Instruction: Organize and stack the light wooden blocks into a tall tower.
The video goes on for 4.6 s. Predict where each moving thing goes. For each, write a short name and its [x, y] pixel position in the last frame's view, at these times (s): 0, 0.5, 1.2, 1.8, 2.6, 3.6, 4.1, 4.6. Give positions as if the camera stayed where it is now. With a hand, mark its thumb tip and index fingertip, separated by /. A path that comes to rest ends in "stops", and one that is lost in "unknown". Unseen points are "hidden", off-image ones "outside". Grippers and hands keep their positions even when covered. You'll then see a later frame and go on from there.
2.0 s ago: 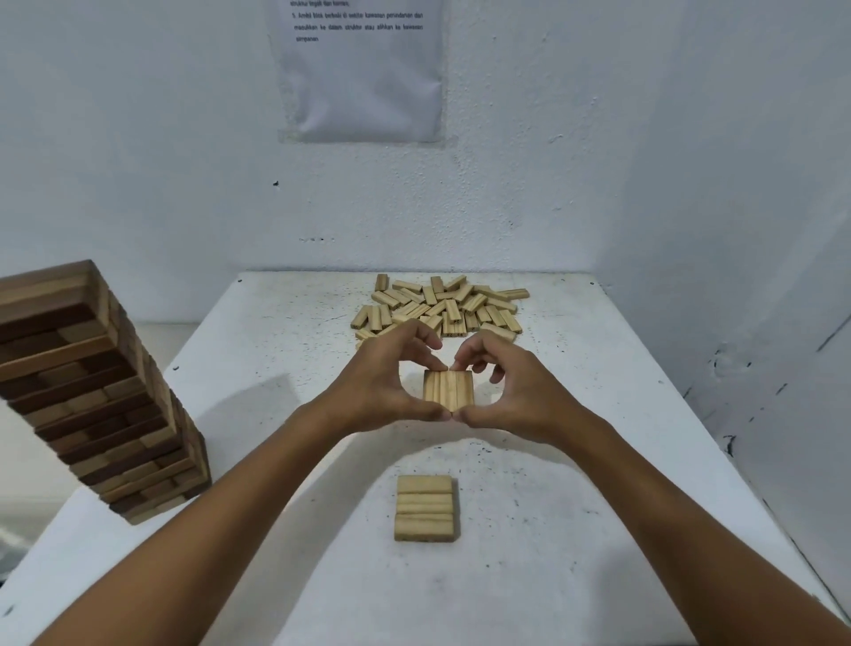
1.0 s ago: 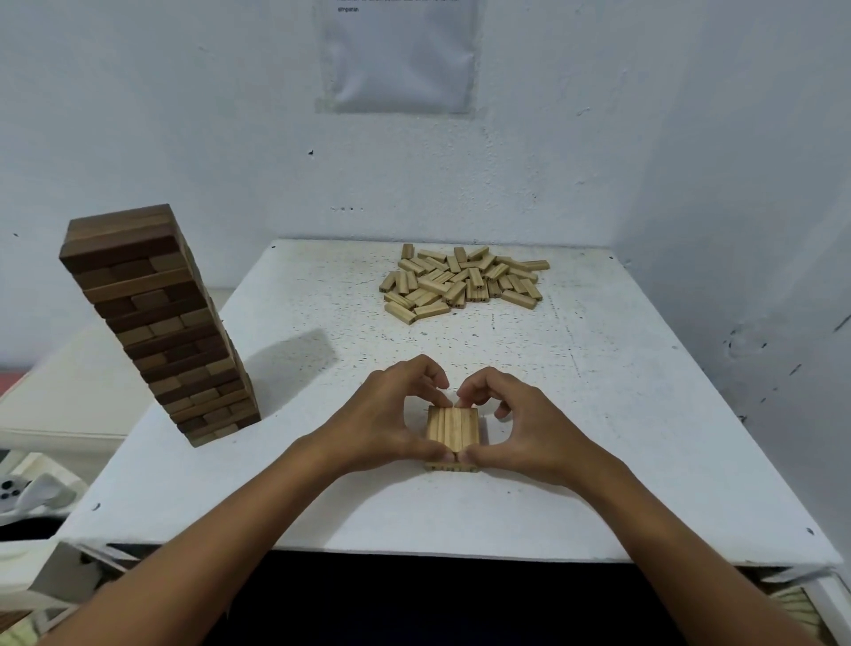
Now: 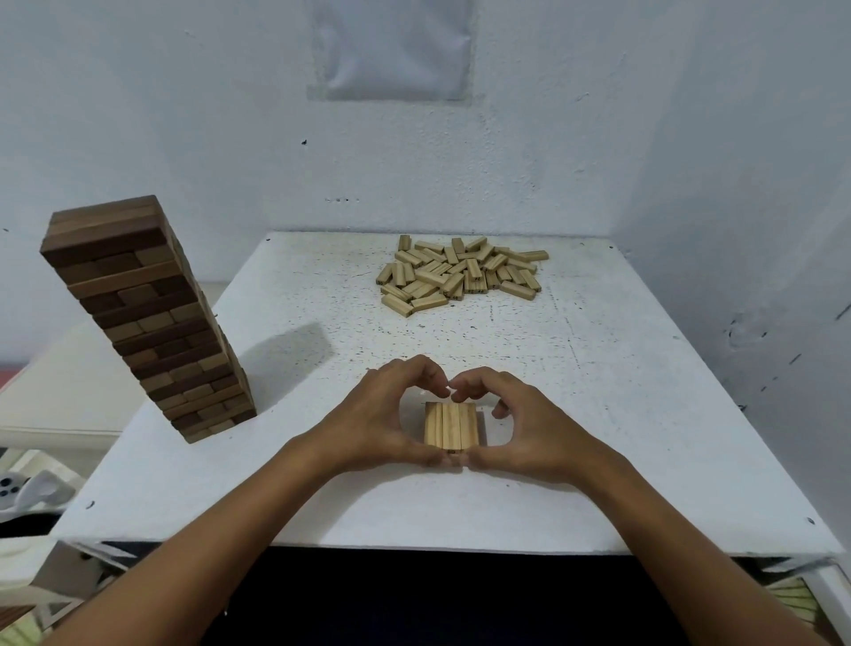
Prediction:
left hand: [458, 459]/[448, 389] [446, 468]/[440, 388] [448, 463]/[439, 388] [449, 461]/[442, 386] [447, 299]/[444, 283] [434, 262]/[434, 254] [400, 289]/[401, 276] [436, 348]/[429, 321]
right hand: [457, 455]/[449, 385] [459, 467]/[454, 377] [453, 467]/[453, 373] [453, 465]/[448, 369] [499, 303]/[491, 287] [474, 255]/[470, 246] [424, 270]/[439, 276] [441, 339]/[476, 355]

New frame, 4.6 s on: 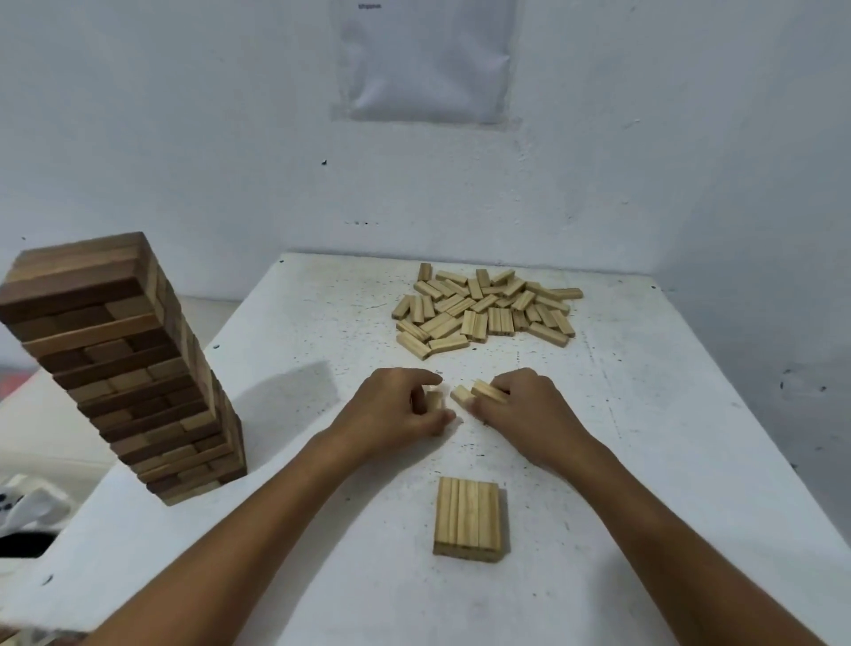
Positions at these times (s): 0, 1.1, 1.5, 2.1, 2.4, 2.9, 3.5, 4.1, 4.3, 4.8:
row of three light wooden blocks: [460, 396] [471, 406] [470, 408] [470, 402] [469, 402] [469, 402] [466, 402] [467, 401] [472, 390] [471, 483]
left hand: [455, 404]/[448, 370] [474, 431]/[468, 374] [471, 431]/[469, 366] [467, 425]/[481, 351] [463, 370]/[459, 326] [435, 339]/[438, 312] [455, 411]/[452, 351] [457, 427]/[452, 356] [455, 416]/[454, 348] [443, 514]/[448, 424]
right hand: [461, 395]/[501, 418] [487, 408]/[486, 382] [472, 431]/[471, 378] [483, 417]/[487, 392] [514, 349]/[502, 338] [508, 344]/[502, 318] [486, 392]/[479, 348] [473, 427]/[473, 355] [482, 418]/[479, 344] [484, 521]/[488, 425]

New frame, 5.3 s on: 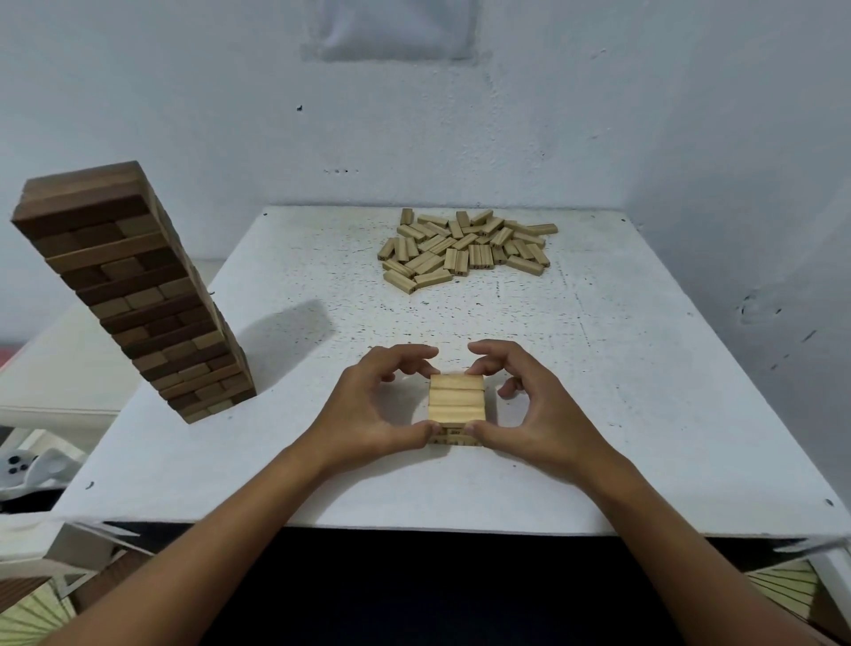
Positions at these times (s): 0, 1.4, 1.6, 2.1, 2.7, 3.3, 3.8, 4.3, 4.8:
row of three light wooden blocks: [456, 398] [457, 401] [456, 400] [455, 419] stops
row of three light wooden blocks: hidden hidden hidden hidden hidden [452, 273] [470, 327] [461, 330] [460, 326]
left hand: [435, 423]/[437, 351] [439, 428]/[437, 370] [439, 429]/[437, 371] [432, 373]/[435, 347] [431, 289]/[425, 269] [436, 301]/[429, 304] [432, 339]/[443, 311] [463, 347]/[458, 315] [459, 346]/[457, 299]
right hand: [469, 430]/[467, 354] [458, 441]/[484, 333] [457, 440]/[486, 332] [490, 384]/[484, 325] [473, 278]/[472, 255] [460, 281]/[455, 284] [494, 336]/[471, 299] [465, 346]/[457, 308] [466, 351]/[464, 286]

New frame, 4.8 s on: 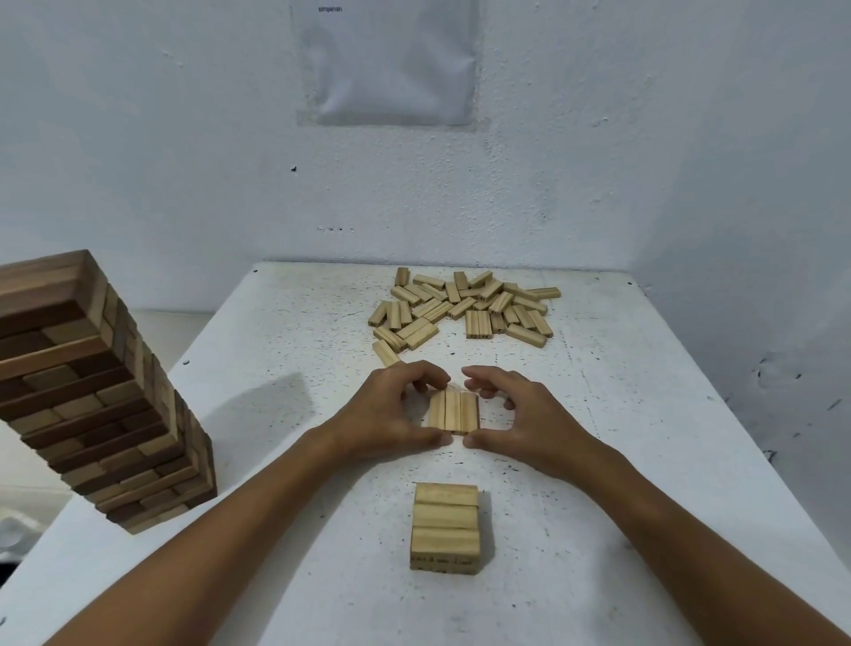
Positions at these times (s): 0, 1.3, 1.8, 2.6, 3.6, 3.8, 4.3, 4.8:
row of three light wooden blocks: [453, 412] [454, 396] [445, 478] [447, 506] stops
left hand: [452, 436]/[451, 380] [446, 423]/[440, 365] [444, 520]/[433, 443] [437, 547]/[438, 479] [419, 562]/[427, 469] [420, 561]/[428, 465] [419, 554]/[430, 465] [437, 553]/[438, 454]
right hand: [460, 441]/[459, 364] [459, 426]/[457, 354] [452, 523]/[442, 433] [453, 555]/[440, 462] [476, 566]/[470, 434] [470, 563]/[473, 428] [466, 556]/[475, 433] [462, 550]/[473, 429]

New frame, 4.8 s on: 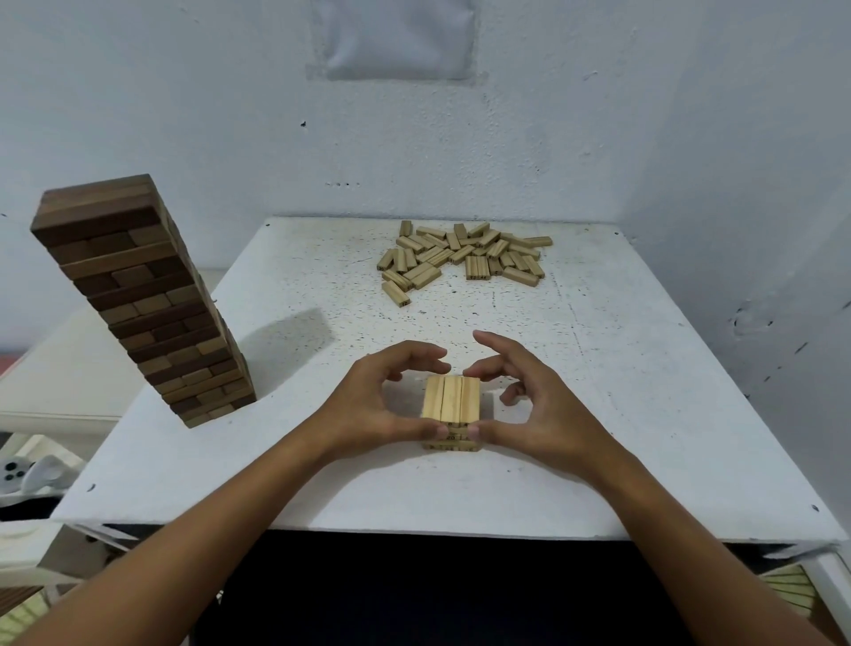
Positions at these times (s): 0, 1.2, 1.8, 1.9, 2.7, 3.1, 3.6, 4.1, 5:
row of three light wooden blocks: [451, 398] [451, 399] [452, 416] stops
row of three light wooden blocks: hidden hidden hidden hidden [413, 305] [429, 324] [440, 325] [444, 319] [445, 319]
left hand: [446, 428]/[445, 356] [450, 429]/[449, 364] [417, 302]/[409, 281] [414, 301]/[403, 279] [413, 322]/[422, 312] [429, 340]/[423, 299] [463, 349]/[446, 295] [440, 320]/[445, 265] [439, 284]/[429, 257]
right hand: [466, 427]/[475, 334] [468, 428]/[472, 336] [468, 305]/[464, 280] [466, 292]/[462, 272] [440, 317]/[441, 307] [460, 340]/[450, 295] [463, 333]/[452, 294] [477, 300]/[468, 291] [461, 266]/[457, 252]

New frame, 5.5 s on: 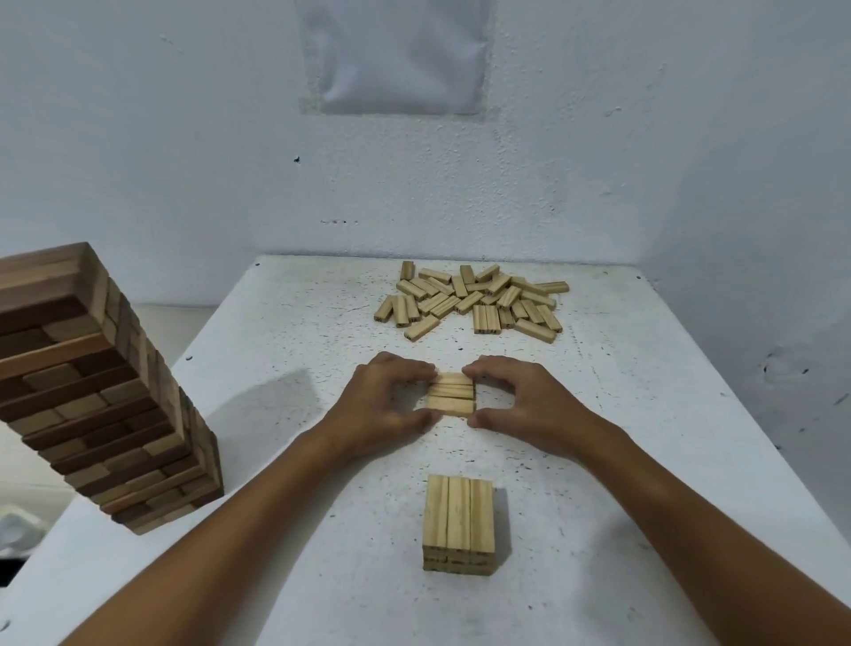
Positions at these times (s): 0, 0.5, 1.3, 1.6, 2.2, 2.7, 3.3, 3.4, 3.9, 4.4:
row of three light wooden blocks: [451, 394] [452, 394] [454, 388] [462, 389] [461, 493] [461, 513] stops
left hand: [440, 412]/[439, 369] [442, 410]/[438, 378] [447, 412]/[441, 348] [449, 413]/[446, 343] [440, 521]/[442, 430] [440, 540]/[436, 450] [448, 539]/[436, 448] [435, 506]/[433, 428] [417, 517]/[422, 407] [421, 514]/[424, 405]
right hand: [466, 419]/[460, 363] [465, 415]/[461, 366] [460, 414]/[461, 344] [474, 417]/[475, 339] [477, 525]/[478, 431] [479, 549]/[478, 445] [489, 529]/[490, 428] [514, 484]/[509, 404] [526, 520]/[519, 410] [522, 534]/[522, 412]

